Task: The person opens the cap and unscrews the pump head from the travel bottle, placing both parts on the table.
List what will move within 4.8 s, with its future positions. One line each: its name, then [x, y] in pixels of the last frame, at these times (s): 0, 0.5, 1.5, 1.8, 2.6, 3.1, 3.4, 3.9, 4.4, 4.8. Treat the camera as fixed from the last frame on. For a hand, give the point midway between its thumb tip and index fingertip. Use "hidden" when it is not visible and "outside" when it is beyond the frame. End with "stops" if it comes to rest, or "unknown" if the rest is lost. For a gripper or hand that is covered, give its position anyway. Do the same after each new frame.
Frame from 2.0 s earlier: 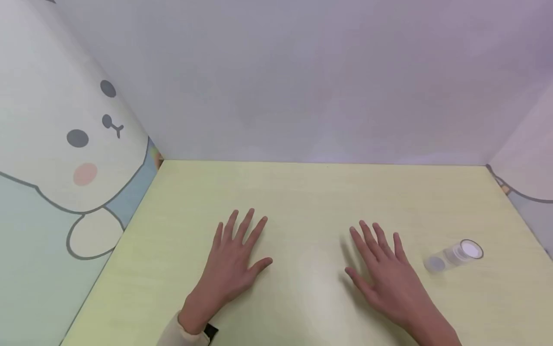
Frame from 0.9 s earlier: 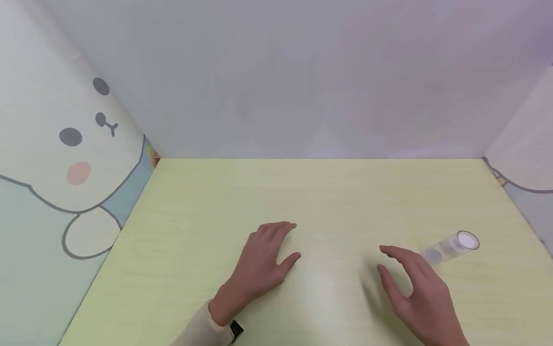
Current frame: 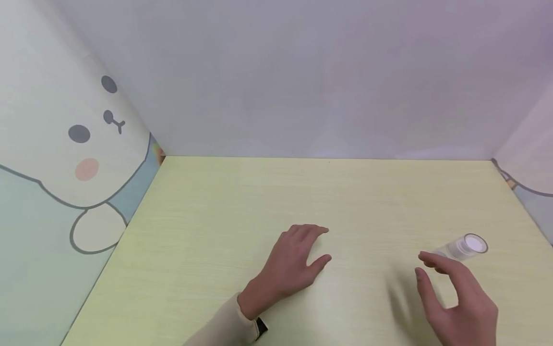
clear travel bottle: [449, 251] [449, 251] [449, 251] [449, 251] [442, 251] [425, 244] [411, 241] [399, 239] [391, 231] [380, 228]
clear plastic cap: [473, 245] [473, 245] [473, 245] [473, 245] [467, 241] [451, 233] [440, 231] [426, 228] [420, 223] [409, 223]
white pump head: [468, 246] [468, 246] [468, 246] [468, 246] [462, 243] [446, 235] [434, 233] [420, 230] [413, 224] [402, 224]
left hand: [329, 248] [347, 246] [376, 246] [386, 248] [398, 249] [409, 245] [413, 245] [411, 245] [402, 238] [386, 235]
right hand: [428, 266] [460, 266] [489, 262] [486, 255] [475, 249] [459, 240] [447, 238] [433, 234] [426, 227] [412, 228]

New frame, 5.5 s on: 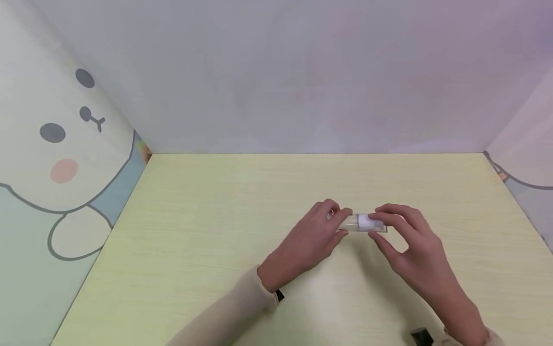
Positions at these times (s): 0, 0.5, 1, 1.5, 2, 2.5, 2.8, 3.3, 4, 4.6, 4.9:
clear travel bottle: [347, 223] [334, 221] [332, 220] [333, 221] [336, 226] [340, 229] [340, 231] [340, 232] [339, 229] stops
clear plastic cap: [374, 223] [360, 222] [359, 220] [360, 214] [362, 208] [365, 210] [366, 210] [366, 210] [372, 198] [370, 190] [368, 188]
white pump head: [369, 223] [355, 222] [354, 220] [355, 214] [357, 210] [362, 212] [362, 214] [361, 215] [356, 213] stops
left hand: [350, 226] [337, 224] [340, 223] [342, 224] [348, 228] [351, 231] [352, 231] [353, 231] [345, 230] stops
right hand: [375, 230] [358, 227] [354, 225] [361, 218] [368, 208] [374, 206] [373, 207] [376, 208] [383, 195] [380, 188] [374, 187]

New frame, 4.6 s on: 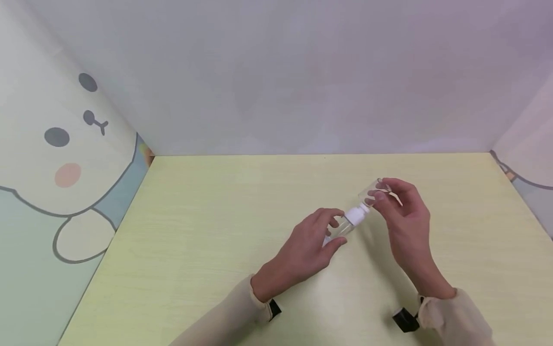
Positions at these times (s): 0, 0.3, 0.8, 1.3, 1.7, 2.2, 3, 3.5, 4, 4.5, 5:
right hand: [384, 189] [378, 189] [375, 191] [374, 193] [376, 195] [378, 194] [381, 197] [369, 201] [358, 207] [358, 211] [357, 213]

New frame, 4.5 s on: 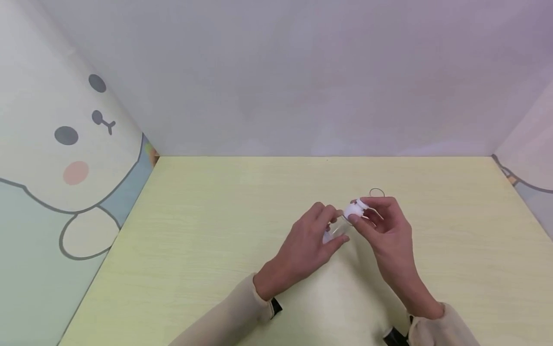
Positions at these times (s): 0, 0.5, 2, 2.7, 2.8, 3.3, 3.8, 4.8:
right hand: [360, 211] [358, 213] [367, 216] [373, 207] [371, 208] [366, 213] stops

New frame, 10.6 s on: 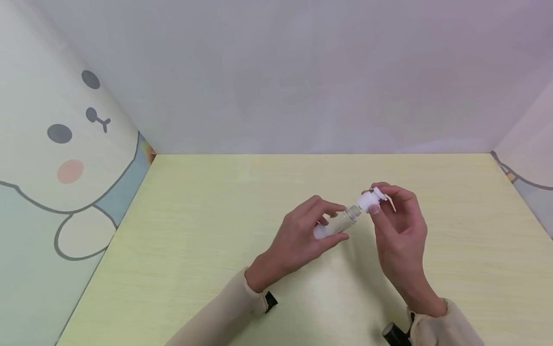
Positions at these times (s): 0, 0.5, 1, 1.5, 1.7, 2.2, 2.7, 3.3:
clear travel bottle: [337, 224] [335, 222] [329, 217] [325, 214] stops
white pump head: [371, 199] [368, 193] [356, 192] [344, 199] [343, 198] hidden hidden hidden
left hand: [348, 227] [345, 225] [340, 219] [336, 216] stops
right hand: [379, 200] [375, 192] [358, 190] [342, 202] [340, 202] [341, 204] [337, 207] [341, 202]

